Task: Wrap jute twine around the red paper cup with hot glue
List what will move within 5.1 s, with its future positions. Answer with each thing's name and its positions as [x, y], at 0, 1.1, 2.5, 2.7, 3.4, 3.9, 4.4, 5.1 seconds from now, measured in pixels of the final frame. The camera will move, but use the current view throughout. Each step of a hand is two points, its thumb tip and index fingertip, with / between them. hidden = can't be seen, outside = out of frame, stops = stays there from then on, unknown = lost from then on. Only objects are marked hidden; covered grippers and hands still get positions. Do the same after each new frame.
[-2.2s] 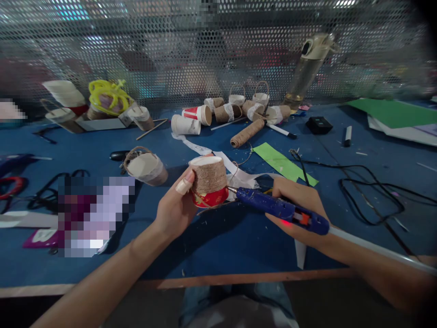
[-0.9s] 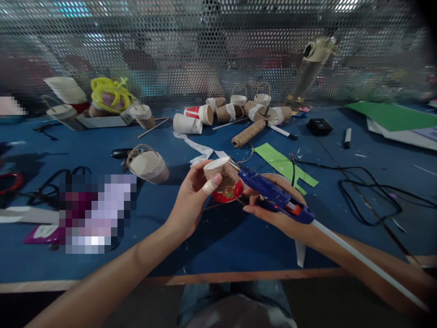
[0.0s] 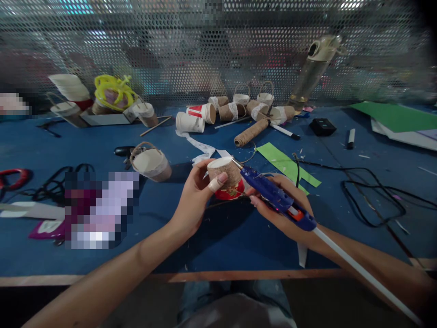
red paper cup wrapped in twine: [226, 179] [227, 181] [235, 186] stops
blue hot glue gun: [277, 198] [287, 182] [282, 175] [283, 176] [281, 177] [283, 174] [283, 176] [282, 178]
left hand: [225, 174]/[218, 163] [232, 180]/[218, 166] [236, 189]/[224, 170] [236, 190]/[225, 171] [235, 186]/[227, 169] [231, 184]/[227, 167] [235, 188]/[229, 167] [238, 189]/[232, 164]
right hand: [251, 202]/[255, 192] [258, 191]/[266, 198] [257, 186]/[263, 190] [257, 187]/[265, 188] [255, 188]/[264, 187] [259, 184]/[266, 188] [257, 189]/[265, 184] [257, 188]/[266, 185]

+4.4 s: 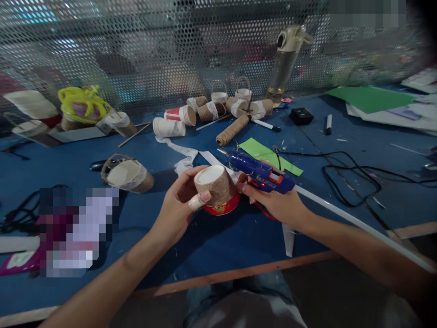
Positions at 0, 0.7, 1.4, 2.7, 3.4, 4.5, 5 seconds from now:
red paper cup wrapped in twine: [216, 189] [215, 187] [217, 188] [188, 179] [191, 179] stops
blue hot glue gun: [260, 172] [259, 174] [260, 177] [266, 202] [265, 209] [265, 209] [265, 205]
left hand: [212, 191]/[207, 170] [216, 191]/[211, 166] [215, 193]/[213, 167] [183, 183]/[184, 163] [188, 185]/[189, 161] [180, 177]/[189, 164] [177, 172]/[188, 164]
right hand: [237, 188]/[245, 182] [236, 188]/[246, 183] [239, 190]/[247, 182] [249, 208]/[259, 207] [254, 206]/[265, 205] [255, 205]/[267, 205] [253, 203]/[269, 204]

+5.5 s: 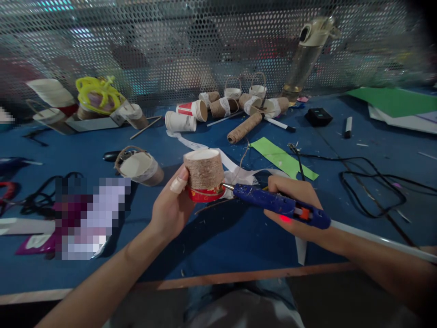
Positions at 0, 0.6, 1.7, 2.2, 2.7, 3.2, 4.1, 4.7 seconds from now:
red paper cup wrapped in twine: [204, 175] [214, 179] [213, 178] [218, 182] [222, 183] [227, 185] stops
blue hot glue gun: [280, 205] hidden [296, 188] [285, 167] [283, 166] [281, 167] [280, 173] [281, 177]
left hand: [187, 164]/[200, 160] [201, 172]/[210, 163] [213, 177]/[208, 163] [217, 180]/[210, 165] [218, 182]/[214, 166] [221, 186]/[220, 167] [224, 193]/[227, 168] [219, 187]/[224, 168]

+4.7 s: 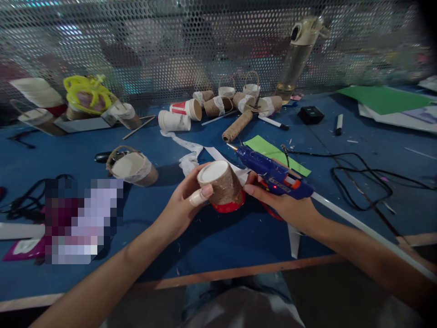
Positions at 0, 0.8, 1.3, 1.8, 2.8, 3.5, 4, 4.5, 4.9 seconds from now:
red paper cup wrapped in twine: [221, 186] [224, 188] [216, 186] [208, 183] [197, 178] stops
blue hot glue gun: [273, 174] [273, 176] [267, 178] [270, 187] [277, 206] [274, 211] [274, 213] [273, 212] [273, 209]
jute twine spool: [238, 127] [238, 127] [238, 127] [228, 129] [206, 134] stops
left hand: [212, 185]/[218, 167] [214, 187]/[220, 166] [213, 187]/[217, 167] [200, 180]/[211, 162] [188, 175]/[201, 159] [191, 176]/[201, 157] [192, 177]/[201, 159] [187, 171]/[198, 161] [187, 172]/[199, 160]

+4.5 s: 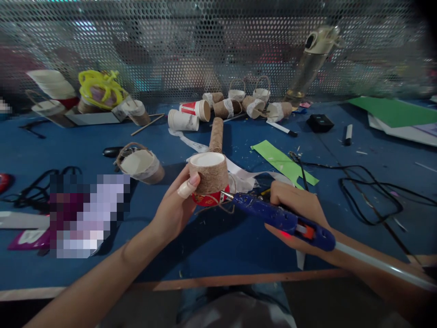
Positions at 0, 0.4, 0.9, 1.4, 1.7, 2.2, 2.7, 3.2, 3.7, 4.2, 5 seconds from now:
blue hot glue gun: [282, 220] [282, 216] [282, 214] [283, 214] [282, 220] [283, 218] [283, 216] [284, 215] [299, 193] [283, 202] [299, 189]
left hand: [198, 172]/[209, 163] [199, 173]/[209, 162] [193, 168]/[206, 164] [193, 165]/[206, 166] [196, 170]/[209, 169] [193, 164]/[209, 164] [190, 164]/[204, 163] [192, 163]/[204, 163] [203, 171]/[211, 164] [215, 175]/[212, 161] [219, 181]/[208, 165]
right hand: [265, 214]/[285, 217] [266, 212]/[285, 215] [265, 211]/[287, 214] [265, 211]/[288, 215] [265, 216]/[285, 219] [265, 213]/[287, 217] [267, 211]/[290, 217] [267, 212]/[290, 216] [265, 200]/[274, 203] [252, 237]/[247, 204] [260, 194]/[268, 197]

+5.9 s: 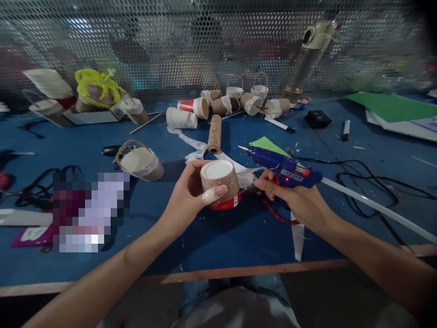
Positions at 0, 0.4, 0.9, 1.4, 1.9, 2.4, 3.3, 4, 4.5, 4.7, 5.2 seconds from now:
red paper cup wrapped in twine: [221, 185] [224, 188] [229, 190] [232, 190] [233, 191] [231, 190] [234, 190] [224, 184] [207, 175] stops
blue hot glue gun: [284, 168] [282, 170] [281, 171] [283, 173] [285, 175] [286, 180] [285, 183] [287, 185] [293, 204] [289, 211] [283, 216]
left hand: [227, 187]/[215, 169] [229, 192]/[220, 171] [229, 194]/[224, 172] [227, 198]/[226, 172] [227, 198]/[230, 172] [225, 199]/[226, 169] [226, 197]/[228, 169] [217, 184]/[223, 165] [198, 173]/[206, 154] [194, 172]/[202, 154] [201, 175]/[205, 153]
right hand: [256, 181]/[267, 185] [255, 184]/[263, 186] [255, 184]/[263, 185] [255, 186]/[266, 186] [255, 187]/[268, 182] [253, 193]/[265, 190] [257, 194]/[266, 188] [255, 196]/[262, 188] [261, 206]/[279, 207] [264, 211]/[281, 212] [265, 206]/[281, 208]

